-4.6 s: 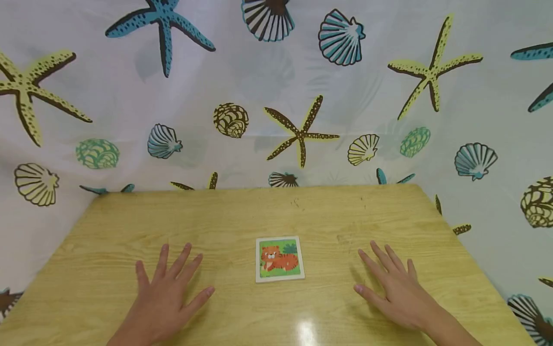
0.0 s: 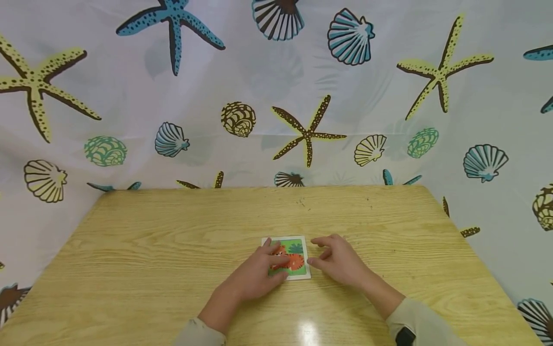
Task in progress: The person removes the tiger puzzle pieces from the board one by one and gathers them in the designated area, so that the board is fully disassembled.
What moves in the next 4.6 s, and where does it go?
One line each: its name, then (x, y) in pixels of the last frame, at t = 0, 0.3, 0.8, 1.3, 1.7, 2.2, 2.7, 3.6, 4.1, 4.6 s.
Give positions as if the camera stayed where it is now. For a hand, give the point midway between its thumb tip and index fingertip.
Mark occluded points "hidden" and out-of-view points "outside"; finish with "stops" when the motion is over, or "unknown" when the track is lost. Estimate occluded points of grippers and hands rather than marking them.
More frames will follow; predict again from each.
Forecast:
right hand: (292, 243) (288, 243) (283, 238) (281, 239) (281, 241) (281, 241) (281, 241) (281, 236) (282, 235) (284, 233)

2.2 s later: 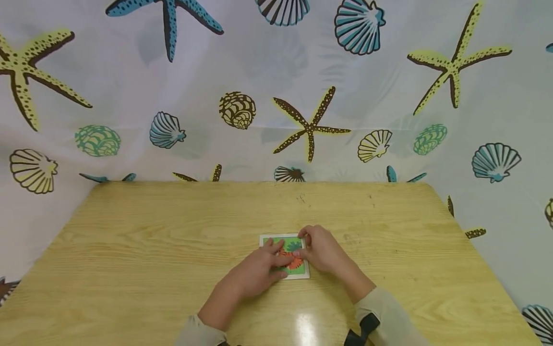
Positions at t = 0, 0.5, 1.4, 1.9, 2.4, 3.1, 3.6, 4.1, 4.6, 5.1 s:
green puzzle piece with blue leaves: (296, 243) (295, 244) (295, 242) (298, 241) (302, 238) (310, 235) (318, 233) (321, 235) (317, 238) (316, 240)
right hand: (280, 238) (280, 238) (280, 233) (281, 232) (284, 230) (293, 225) (301, 224) (302, 225) (301, 228) (299, 230)

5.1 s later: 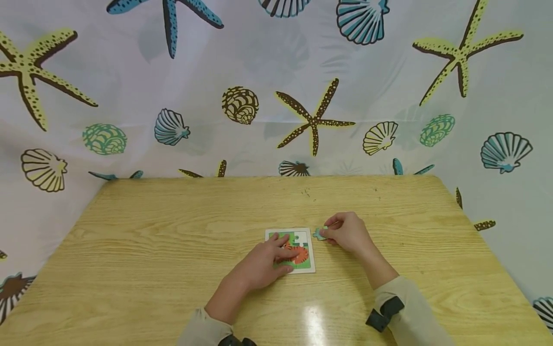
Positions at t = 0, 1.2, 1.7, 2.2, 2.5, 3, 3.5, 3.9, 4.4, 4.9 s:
right hand: (304, 224) (305, 224) (304, 223) (300, 224) (295, 228) (290, 236) stops

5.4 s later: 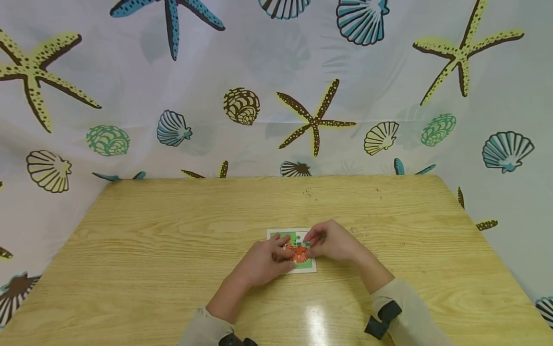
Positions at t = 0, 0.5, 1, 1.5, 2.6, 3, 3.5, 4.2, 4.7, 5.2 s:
orange tiger-back puzzle piece: (302, 250) (302, 249) (301, 252) (302, 249) (307, 240) (312, 236) (318, 235) (325, 231) (332, 231) (335, 230)
right hand: (289, 241) (290, 242) (291, 244) (290, 242) (295, 230) (300, 227) (305, 226) (311, 223) (315, 222) (318, 220)

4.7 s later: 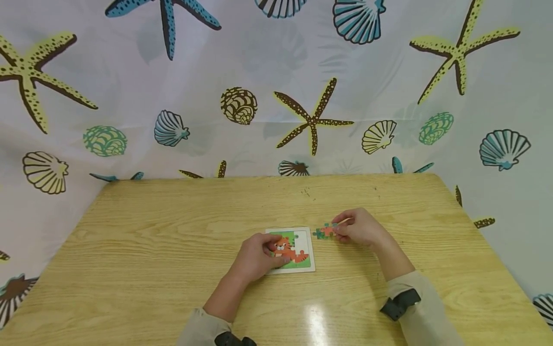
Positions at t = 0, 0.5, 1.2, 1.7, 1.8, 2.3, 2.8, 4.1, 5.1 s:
orange tiger-back puzzle piece: (330, 230) (334, 229) (337, 230) (341, 230) (341, 230) (341, 231) stops

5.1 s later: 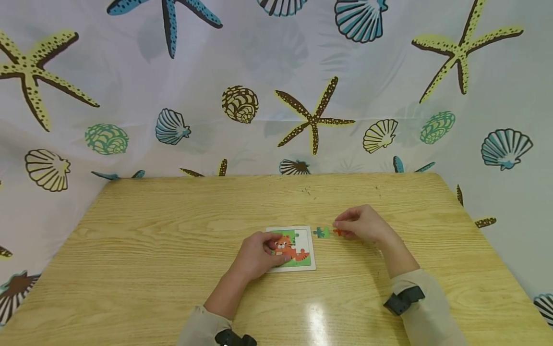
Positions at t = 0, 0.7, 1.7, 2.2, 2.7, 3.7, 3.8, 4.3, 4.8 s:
right hand: (315, 218) (310, 220) (306, 224) (303, 226) (301, 228) (295, 239) (294, 239) (292, 243) (291, 245)

